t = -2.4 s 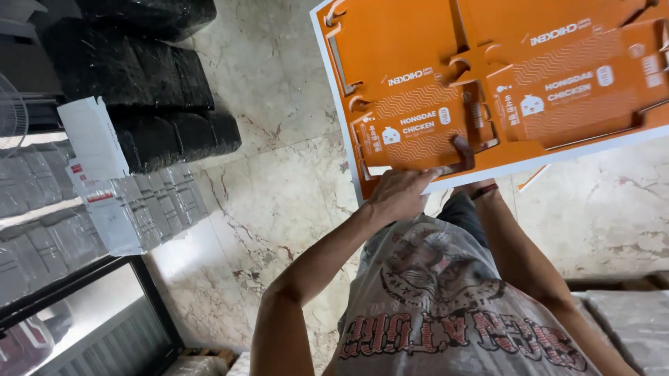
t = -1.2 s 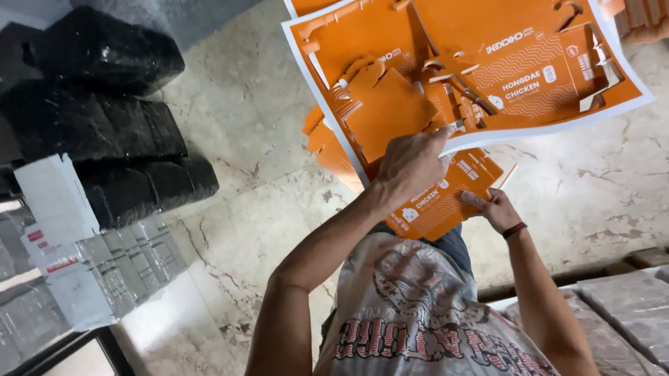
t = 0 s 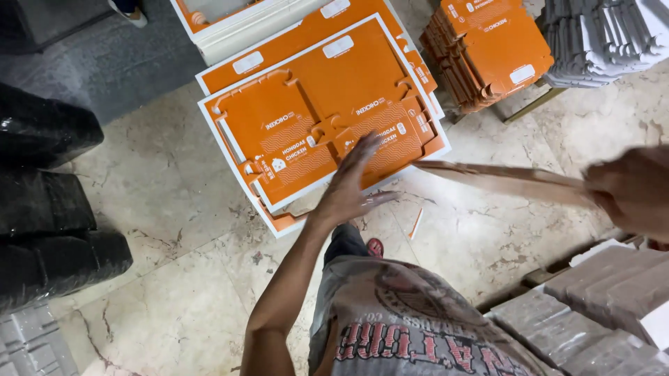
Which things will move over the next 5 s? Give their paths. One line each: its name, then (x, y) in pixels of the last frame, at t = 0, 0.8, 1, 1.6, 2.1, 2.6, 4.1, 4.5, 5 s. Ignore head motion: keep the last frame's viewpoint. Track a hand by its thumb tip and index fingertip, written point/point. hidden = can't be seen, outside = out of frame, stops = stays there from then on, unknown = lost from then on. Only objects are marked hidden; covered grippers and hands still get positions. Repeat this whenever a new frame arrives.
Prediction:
bunch of orange box blanks: (512, 183) (410, 76) (391, 73) (380, 70) outside (522, 46) (491, 41) (486, 40) (485, 50)
left hand: (392, 192)/(380, 141) (348, 108)/(329, 89) (339, 116)/(320, 109) (329, 112)/(315, 96) (402, 49)/(393, 36) (506, 56)/(492, 49) outside (458, 3)/(431, 21) (466, 15)/(437, 22)
right hand: (587, 190)/(606, 195) (475, 58)/(483, 11) (426, 75)/(437, 54) (426, 71)/(422, 58) outside (567, 14)/(572, 12) (545, 49)/(530, 71) outside/(532, 2) (495, 3)/(506, 14)

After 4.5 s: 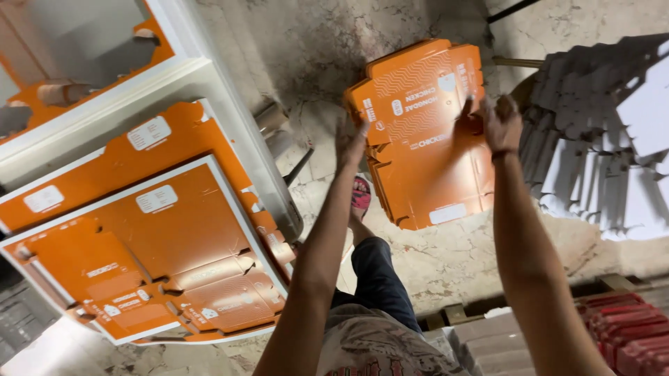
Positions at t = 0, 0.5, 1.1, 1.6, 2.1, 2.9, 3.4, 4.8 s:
orange die-cut sheets with white border: (146, 256) (146, 256) (173, 264) (189, 234) (193, 247) (193, 236) (199, 243) (225, 283)
bunch of orange box blanks: (423, 138) (426, 142) (419, 164) stops
bunch of orange box blanks: (193, 251) (193, 251) (210, 253) (226, 240) (218, 261) (218, 257) (218, 264) (184, 274)
left hand: (366, 118)/(340, 113) (380, 130)/(350, 114) (265, 303)/(253, 289) (188, 345)/(168, 335) (196, 330)/(188, 313) (138, 249)/(104, 221) (149, 244)/(127, 210) outside/(98, 371)
right hand: (485, 101)/(500, 102) (454, 79)/(470, 91) (341, 272)/(356, 256) (290, 316)/(301, 307) (264, 361)/(272, 365) (243, 322)/(242, 321) (238, 332)/(237, 326) (202, 259)/(208, 243)

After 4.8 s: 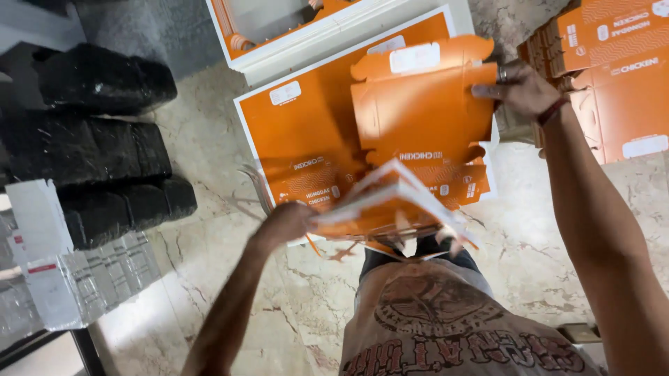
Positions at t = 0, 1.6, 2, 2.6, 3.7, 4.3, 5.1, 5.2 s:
orange die-cut sheets with white border: (382, 209) hidden (379, 312) (404, 364) (562, 325) (379, 296) (371, 153) (372, 149)
bunch of orange box blanks: (423, 131) (634, 81) (623, 73) stops
right hand: (474, 92)/(470, 87) (589, 134)/(580, 131) (540, 164)/(523, 175) (486, 287)/(487, 281) (636, 332)/(568, 286) (628, 171)/(630, 164) (470, 110)/(486, 96) (471, 108)/(488, 97)

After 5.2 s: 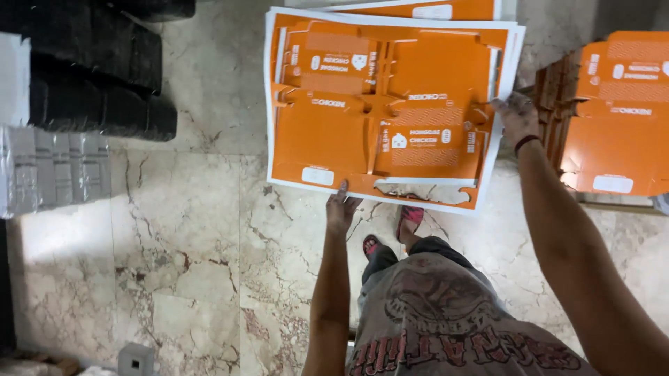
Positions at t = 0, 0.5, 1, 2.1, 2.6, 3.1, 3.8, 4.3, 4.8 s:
orange die-cut sheets with white border: (389, 108) (378, 100) (379, 96) (392, 108) (397, 107) (386, 102) (374, 116) stops
left hand: (344, 181)/(347, 184) (273, 138)/(259, 131) (280, 63)/(269, 45) (281, 168)/(273, 164) (284, 181)/(274, 174) (283, 184)/(277, 180) (276, 191)/(277, 188) (269, 192)/(265, 181) (283, 182)/(259, 173)
right hand: (489, 98)/(507, 95) (487, 95)/(508, 92) (509, 90)/(512, 83) (473, 175)/(482, 188) (488, 164)/(491, 177) (488, 156)/(493, 171) (484, 170)/(492, 182) (474, 171)/(488, 171) (428, 217)/(411, 222)

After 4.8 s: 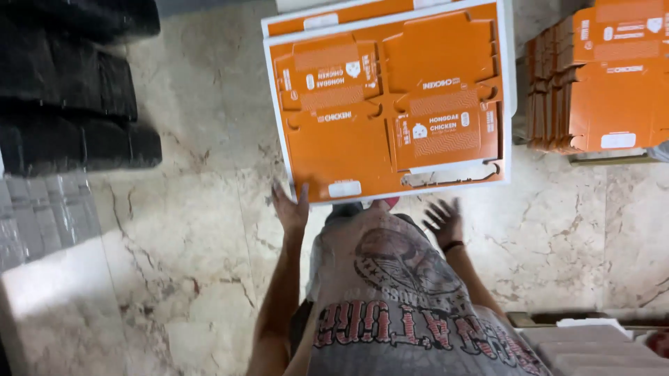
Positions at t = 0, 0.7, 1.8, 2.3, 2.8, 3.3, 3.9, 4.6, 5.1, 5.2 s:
orange die-cut sheets with white border: (389, 102) (386, 102) (397, 82) (395, 97) (388, 100) (377, 109) (381, 95) (389, 99) (388, 94) (392, 102)
left hand: (310, 187)/(282, 181) (392, 159)/(361, 116) (369, 170)/(373, 125) (375, 170)/(376, 129) (360, 186)/(365, 147) (349, 200)/(370, 175) (352, 190)/(367, 176) (374, 173)/(383, 127) (374, 146)/(379, 135) (370, 162)/(376, 136)
right hand: (461, 197)/(444, 205) (396, 172)/(400, 178) (393, 176)/(395, 188) (391, 176)/(398, 187) (434, 180)/(440, 188) (398, 179)/(402, 191) (377, 164)/(393, 162) (385, 154)/(399, 164) (391, 164)/(393, 165) (383, 160)/(392, 160)

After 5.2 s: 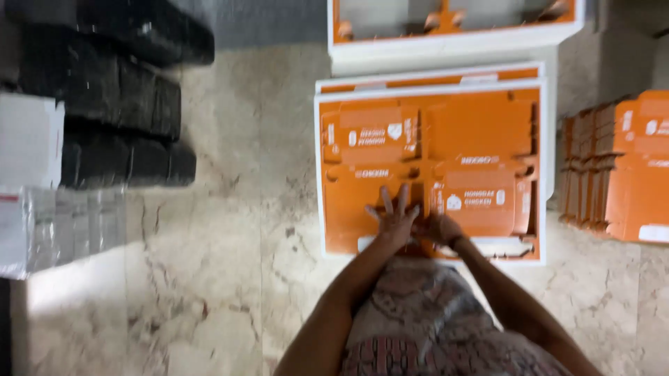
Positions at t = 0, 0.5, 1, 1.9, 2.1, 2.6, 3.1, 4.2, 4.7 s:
orange die-cut sheets with white border: (431, 169) (431, 177) (424, 174) (429, 172) (426, 177) (423, 173) (415, 177) (381, 190) (384, 186)
left hand: (406, 227)/(414, 203) (406, 234)/(418, 205) (411, 226)/(420, 197) (373, 236)/(395, 230) (367, 235)/(393, 232) (373, 229)/(406, 238) (385, 234)/(404, 237) (352, 236)/(384, 244) (350, 234)/(388, 237)
right hand: (415, 220)/(424, 221) (417, 230)/(418, 229) (409, 239)/(422, 235) (457, 220)/(459, 223) (436, 255)/(429, 261) (404, 238)/(395, 254) (400, 246)/(395, 258) (350, 248)/(350, 267) (337, 253)/(331, 267)

